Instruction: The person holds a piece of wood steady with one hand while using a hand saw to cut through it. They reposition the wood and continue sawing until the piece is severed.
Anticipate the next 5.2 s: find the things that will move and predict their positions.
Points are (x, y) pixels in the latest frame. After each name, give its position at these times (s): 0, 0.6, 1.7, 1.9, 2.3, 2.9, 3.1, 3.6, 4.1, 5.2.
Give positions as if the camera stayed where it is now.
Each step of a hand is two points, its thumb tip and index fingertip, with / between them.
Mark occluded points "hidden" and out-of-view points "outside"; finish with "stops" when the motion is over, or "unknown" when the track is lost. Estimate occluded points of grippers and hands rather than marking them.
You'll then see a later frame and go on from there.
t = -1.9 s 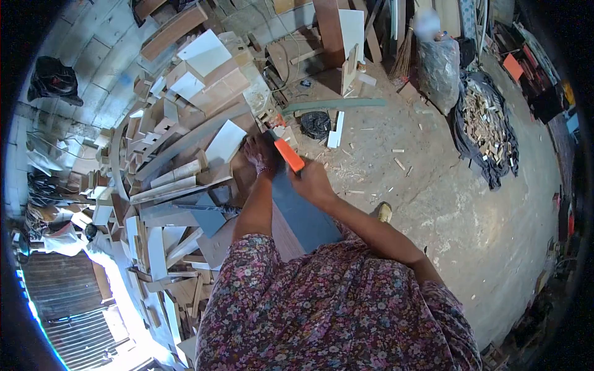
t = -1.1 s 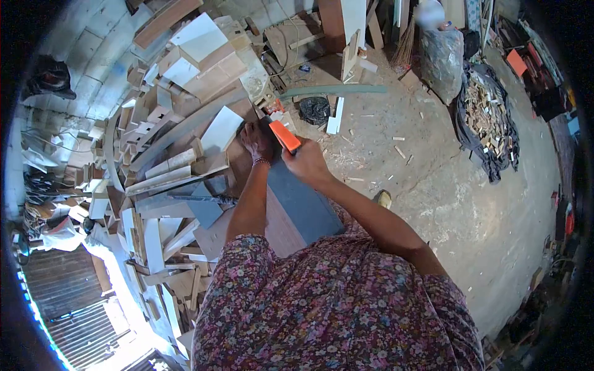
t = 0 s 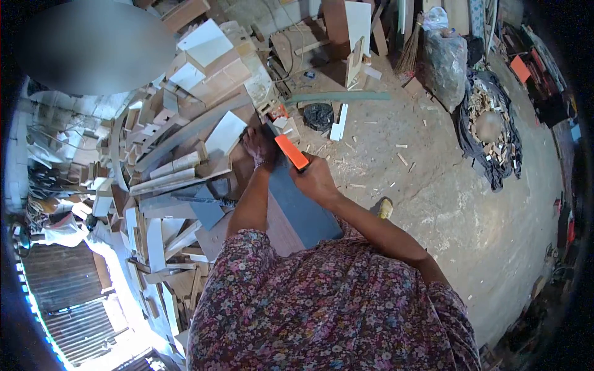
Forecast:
left hand: (267, 134)/(262, 128) (268, 145)/(258, 138) (269, 145)/(268, 151) (268, 147)/(268, 148) (269, 146)/(267, 152) (265, 140)/(265, 143) (266, 142)/(264, 144) (268, 139)/(265, 149) (267, 140)/(267, 138) (265, 139)/(267, 138)

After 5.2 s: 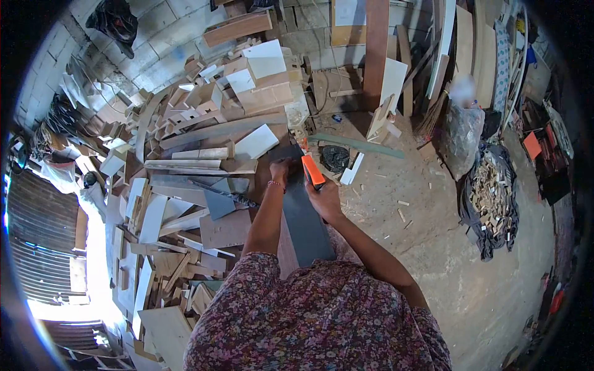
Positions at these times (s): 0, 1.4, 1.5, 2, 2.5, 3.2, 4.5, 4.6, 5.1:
hand saw with orange handle: (311, 166) (312, 168) (311, 167) (311, 167) (307, 165) (307, 159) (307, 173) (313, 182) (307, 155)
left hand: (291, 157)/(292, 157) (293, 156)/(291, 159) (292, 156)/(292, 160) (290, 156)/(291, 153) (293, 157)/(286, 144) (292, 155)/(287, 145) (295, 154)/(290, 144) (297, 155)/(290, 146) (291, 152)/(286, 148)
right hand: (306, 183)/(313, 182) (306, 183)/(313, 182) (306, 183)/(313, 183) (306, 183)/(313, 183) (303, 181)/(311, 179) (303, 172)/(310, 170) (306, 189)/(313, 190) (313, 196)/(320, 195) (303, 166)/(311, 166)

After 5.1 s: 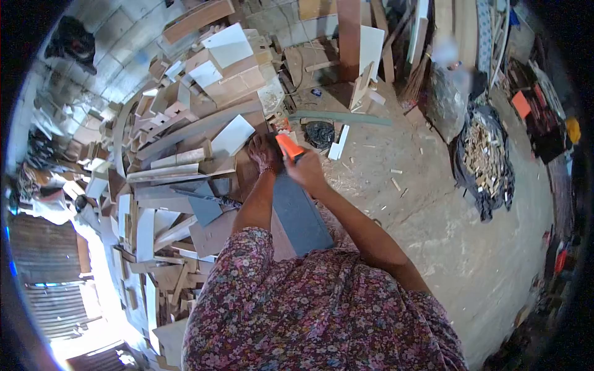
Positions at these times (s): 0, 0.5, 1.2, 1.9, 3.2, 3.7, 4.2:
hand saw with orange handle: (287, 144) (299, 170) (289, 147) (291, 167) (290, 150) (291, 148) (299, 158)
right hand: (284, 157)/(293, 155) (301, 190)/(306, 184) (286, 167)/(292, 164) (293, 185)/(296, 183) (289, 165)/(295, 161) (288, 164)/(296, 160) (299, 177)/(303, 176)

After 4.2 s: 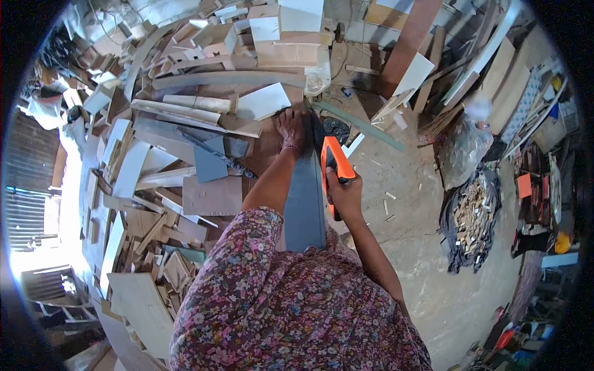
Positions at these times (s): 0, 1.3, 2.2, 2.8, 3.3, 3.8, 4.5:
hand saw with orange handle: (335, 153) (342, 175) (332, 142) (324, 142) (332, 133) (334, 122) (335, 123)
right hand: (329, 171)/(331, 172) (334, 194)/(339, 193) (326, 158)/(332, 157) (315, 163)/(325, 157) (327, 146)/(333, 146) (329, 131)/(330, 130) (327, 130)/(333, 124)

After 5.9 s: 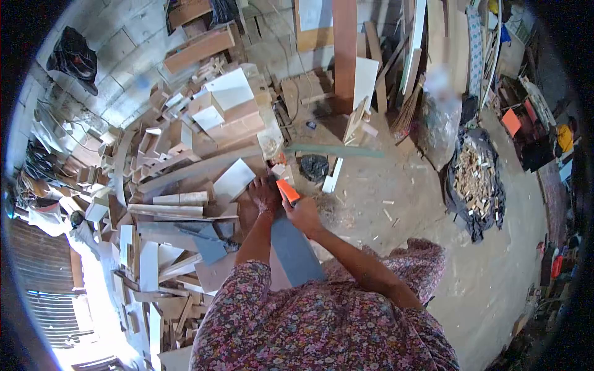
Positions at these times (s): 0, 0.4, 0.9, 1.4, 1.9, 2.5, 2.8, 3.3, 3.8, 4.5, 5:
right hand: (286, 202)/(295, 200) (285, 208)/(293, 204) stops

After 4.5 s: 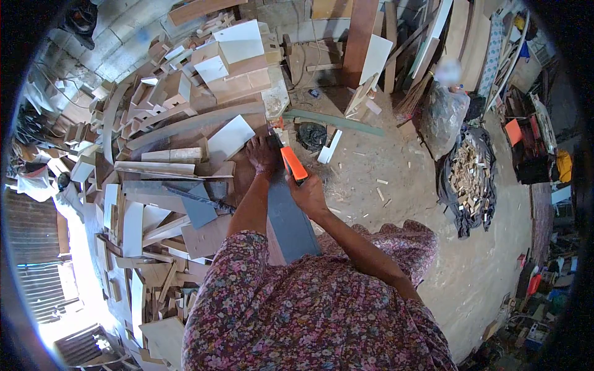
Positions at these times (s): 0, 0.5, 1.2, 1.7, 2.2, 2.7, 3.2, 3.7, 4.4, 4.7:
hand saw with orange handle: (292, 160) (292, 160) (290, 151) (288, 165) (293, 154) (294, 176) (292, 148) (302, 178) (289, 159) (293, 156)
right hand: (287, 177)/(296, 171) (288, 177)/(296, 172) (283, 168)/(292, 165) (286, 180)/(293, 174) (287, 174)/(294, 168) (289, 198)/(298, 193) (286, 164)/(294, 163) (298, 201)/(303, 201) (283, 175)/(288, 169) (288, 172)/(294, 169)

